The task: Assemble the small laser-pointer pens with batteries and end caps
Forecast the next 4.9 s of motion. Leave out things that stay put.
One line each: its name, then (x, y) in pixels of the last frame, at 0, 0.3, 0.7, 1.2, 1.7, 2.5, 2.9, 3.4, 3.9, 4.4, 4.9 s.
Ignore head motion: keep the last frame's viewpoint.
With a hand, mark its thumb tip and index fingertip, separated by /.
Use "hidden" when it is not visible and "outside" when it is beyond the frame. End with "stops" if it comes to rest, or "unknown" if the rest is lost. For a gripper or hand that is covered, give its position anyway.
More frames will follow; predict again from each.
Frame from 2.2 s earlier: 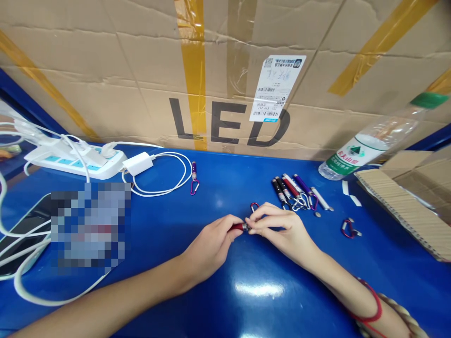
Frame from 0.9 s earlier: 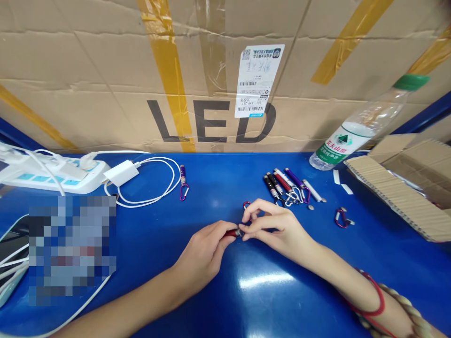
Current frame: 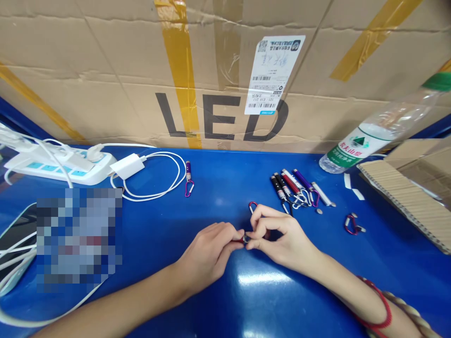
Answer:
red laser-pointer barrel: (238, 240) (237, 240) (233, 233) (236, 234) (238, 239) (237, 242) (236, 237) (234, 230) (235, 236) stops
small silver end cap: (245, 239) (244, 239) (244, 232) (245, 233) (245, 240) (245, 241) (243, 236) (241, 230) (242, 239) stops
left hand: (239, 238)/(240, 249) (240, 236)/(242, 243) (239, 233)/(241, 236) (239, 233)/(249, 233) (239, 238)/(248, 246) (239, 240)/(239, 248) (240, 242)/(250, 236) (234, 232)/(247, 232) (239, 236)/(247, 243) (241, 239)/(234, 256) (237, 233)/(238, 248)
right hand: (243, 240)/(255, 249) (241, 240)/(259, 248) (241, 235)/(257, 243) (242, 239)/(258, 240) (254, 239)/(250, 245) (236, 249)/(255, 253) (239, 241)/(251, 249) (236, 237)/(244, 232) (244, 244)/(242, 243) (243, 257)/(245, 245) (241, 250)/(236, 237)

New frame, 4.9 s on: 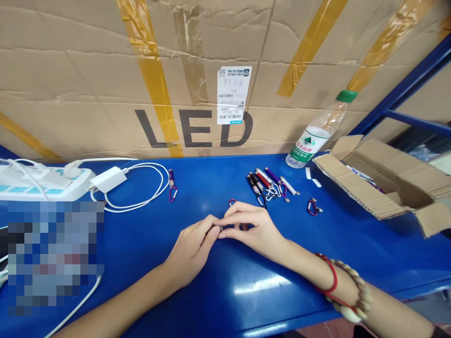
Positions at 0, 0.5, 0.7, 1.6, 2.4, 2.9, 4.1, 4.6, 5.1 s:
small silver end cap: (218, 229) (217, 230) (219, 228) hidden (222, 221) (221, 221) (221, 222) (221, 224) (223, 230)
left hand: (216, 225)/(219, 238) (219, 232)/(222, 240) (219, 231)/(226, 238) (218, 227)/(227, 232) (218, 227)/(226, 226) (216, 226)/(223, 230) (216, 223)/(226, 220) (216, 225)/(225, 230) (218, 230)/(226, 238)
right hand: (218, 235)/(215, 227) (222, 233)/(219, 239) (225, 229)/(221, 236) (223, 234)/(216, 230) (224, 220)/(224, 219) (228, 220)/(217, 215) (225, 222)/(220, 223) (229, 227)/(220, 231) (230, 229)/(225, 236)

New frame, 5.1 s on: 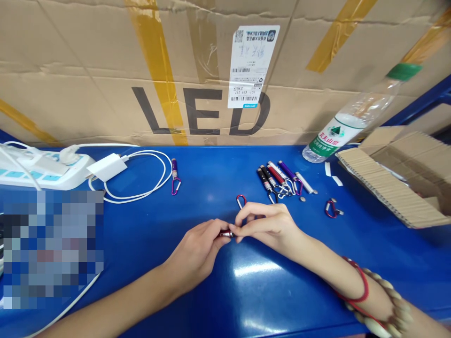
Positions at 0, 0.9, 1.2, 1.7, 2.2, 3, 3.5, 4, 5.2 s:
red laser-pointer barrel: (223, 233) (226, 235) (225, 232) (222, 228) (219, 224) (223, 235) (225, 235) (222, 227) hidden
small silver end cap: (230, 233) (233, 234) (235, 232) (232, 232) (226, 223) (231, 234) (232, 233) (231, 226) hidden
left hand: (224, 232)/(233, 240) (227, 232)/(230, 240) (225, 231)/(240, 227) (224, 229)/(233, 228) (220, 223)/(230, 222) (225, 231)/(226, 242) (225, 232)/(230, 238) (226, 229)/(232, 227) (224, 233)/(233, 226)
right hand: (238, 232)/(233, 239) (232, 233)/(233, 243) (227, 236)/(238, 242) (226, 233)/(245, 240) (237, 224)/(229, 221) (234, 229)/(235, 240) (233, 232)/(235, 242) (235, 229)/(234, 234) (227, 231)/(242, 242)

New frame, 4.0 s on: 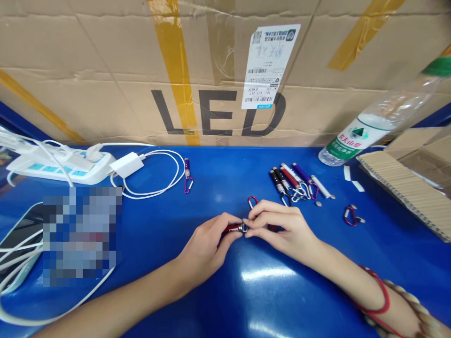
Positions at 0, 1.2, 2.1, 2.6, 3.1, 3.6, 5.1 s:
red laser-pointer barrel: (234, 227) hidden (237, 231) (240, 237) (240, 239) (239, 235) hidden
small silver end cap: (244, 227) hidden (241, 231) (245, 236) (245, 238) (243, 233) (249, 239)
left hand: (239, 230)/(245, 228) (237, 233)/(245, 227) (238, 232)/(244, 241) (242, 240)/(251, 241) (240, 238)/(249, 235) (236, 233)/(246, 225) (244, 241)/(256, 235)
right hand: (248, 230)/(246, 235) (240, 232)/(254, 243) (250, 233)/(243, 238) (251, 235)/(253, 248) (241, 239)/(259, 250) (237, 235)/(260, 243) (243, 250)/(265, 235)

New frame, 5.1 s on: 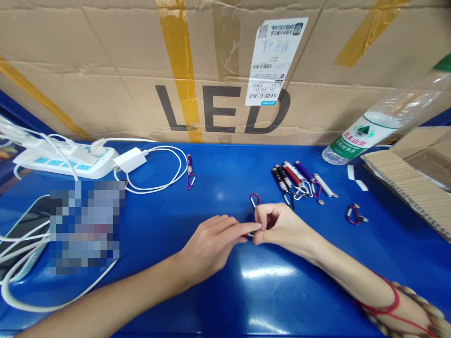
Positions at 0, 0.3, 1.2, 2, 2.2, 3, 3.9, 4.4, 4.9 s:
red laser-pointer barrel: hidden (244, 231) (241, 225) hidden hidden hidden (223, 209) (221, 211) (228, 220)
small silver end cap: (252, 234) (249, 231) (245, 224) (267, 189) hidden hidden (260, 204) (256, 196) (256, 196)
red carabiner clip: (254, 201) (254, 201) (253, 195) hidden hidden (274, 191) stops
left hand: (247, 235)/(259, 230) (244, 230)/(253, 229) (236, 222)/(244, 223) (261, 192)/(274, 187) (267, 201)/(279, 199) (253, 212)/(259, 220) (232, 207)/(233, 203) (233, 208)/(236, 203) (241, 218)/(246, 218)
right hand: (246, 244)/(268, 230) (242, 238)/(261, 224) (254, 205)/(245, 200) (279, 178)/(264, 164) (279, 184)/(259, 167) (258, 205)/(233, 197) (254, 210)/(245, 195) (293, 194)/(283, 188) (359, 221)/(351, 217)

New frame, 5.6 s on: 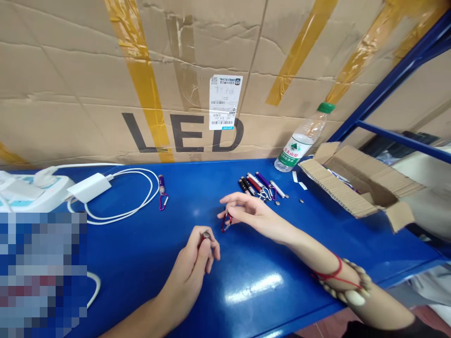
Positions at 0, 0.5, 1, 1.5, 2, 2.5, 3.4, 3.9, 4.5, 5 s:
red laser-pointer barrel: (204, 241) (203, 238) (197, 244) (196, 244) (195, 243) (186, 235) (195, 244) stops
red carabiner with end cap: (227, 221) (225, 226) (224, 231) (221, 233) (213, 230) (212, 227) (212, 232) (212, 232) (218, 239) (213, 233)
left hand: (209, 234)/(216, 246) (208, 231)/(214, 242) (216, 236)/(207, 242) (215, 237)/(207, 241) (211, 233)/(205, 245) (204, 225)/(193, 235) (211, 233)/(204, 244) (214, 236)/(201, 243) (211, 231)/(201, 239) (210, 234)/(200, 244)
right hand: (229, 208)/(222, 204) (225, 238)/(221, 218) (222, 233)/(215, 221) (219, 235)/(213, 228) (220, 225)/(211, 226) (220, 226)/(217, 230) (219, 230)/(216, 229) (219, 231)/(216, 231) (221, 238)/(220, 242) (216, 242)/(205, 229)

